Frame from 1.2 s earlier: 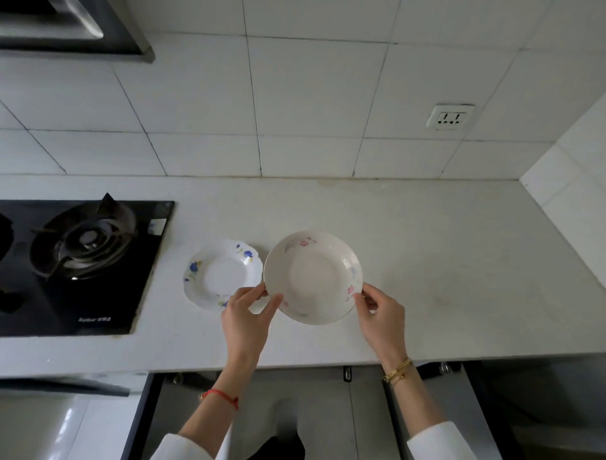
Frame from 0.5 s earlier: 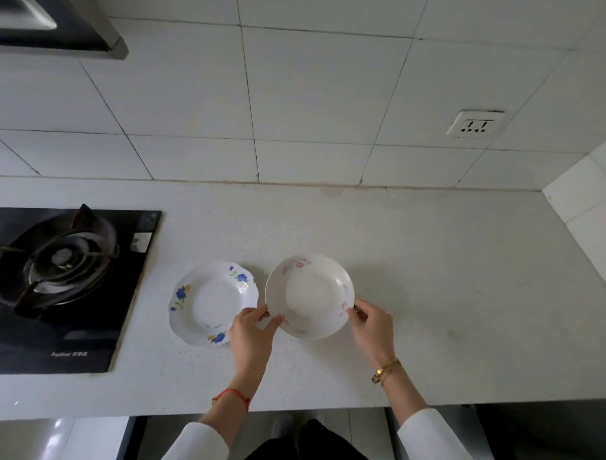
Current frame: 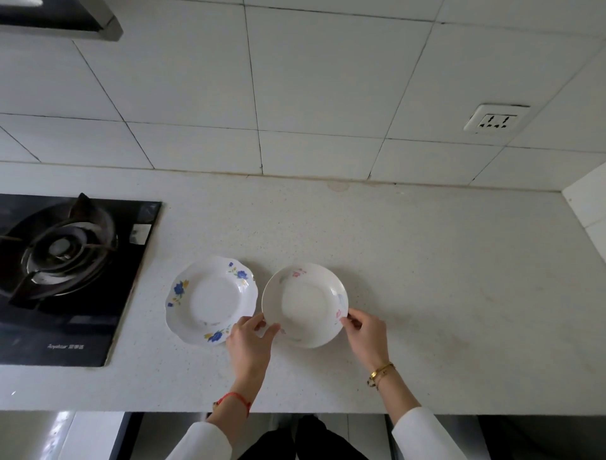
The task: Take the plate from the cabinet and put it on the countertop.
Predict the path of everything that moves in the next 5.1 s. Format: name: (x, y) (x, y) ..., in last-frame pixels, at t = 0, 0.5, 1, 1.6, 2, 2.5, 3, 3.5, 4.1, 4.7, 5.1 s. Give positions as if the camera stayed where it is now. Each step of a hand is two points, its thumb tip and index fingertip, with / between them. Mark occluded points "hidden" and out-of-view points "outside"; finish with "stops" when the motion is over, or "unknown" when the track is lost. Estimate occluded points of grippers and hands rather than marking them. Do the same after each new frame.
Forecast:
left hand: (278, 324)/(271, 322) (278, 324)/(270, 321) (265, 320)/(257, 307) (244, 332)/(240, 306) (247, 367)/(246, 341) outside outside outside/(330, 447) (320, 377)/(320, 365) (328, 349)/(324, 342) (331, 342)/(324, 336)
right hand: (341, 317)/(337, 318) (339, 319)/(336, 318) (341, 313)/(353, 299) (351, 334)/(371, 308) (381, 384)/(403, 351) outside outside (417, 459)/(424, 435) (379, 382)/(388, 369) (377, 355)/(383, 346) (374, 351)/(377, 347)

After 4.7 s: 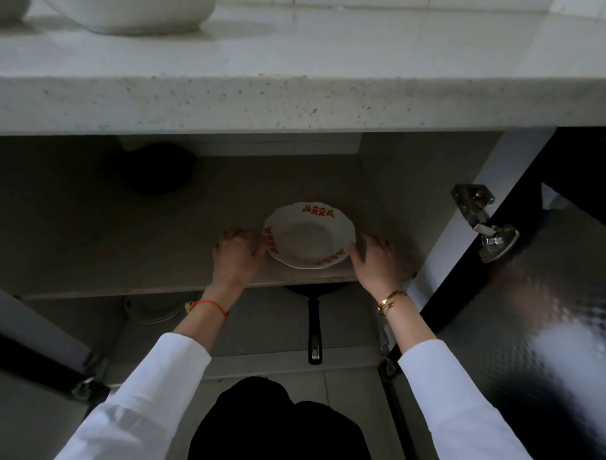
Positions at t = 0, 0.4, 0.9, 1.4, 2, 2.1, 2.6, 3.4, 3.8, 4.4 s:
scalloped white plate with red and orange pattern: (309, 235) (309, 234) (303, 246) (286, 275) (298, 290) (300, 277) (334, 181) hidden hidden hidden
left hand: (262, 241)/(260, 239) (271, 240)/(264, 243) (264, 262)/(264, 262) (242, 291)/(236, 281) (245, 314)/(238, 297) (245, 316)/(237, 295) (171, 366)/(162, 305) unknown
right hand: (350, 244)/(360, 239) (346, 246)/(351, 249) (342, 259)/(341, 260) (338, 289)/(341, 278) (361, 315)/(367, 295) (366, 319)/(373, 297) (469, 360)/(473, 324) unknown

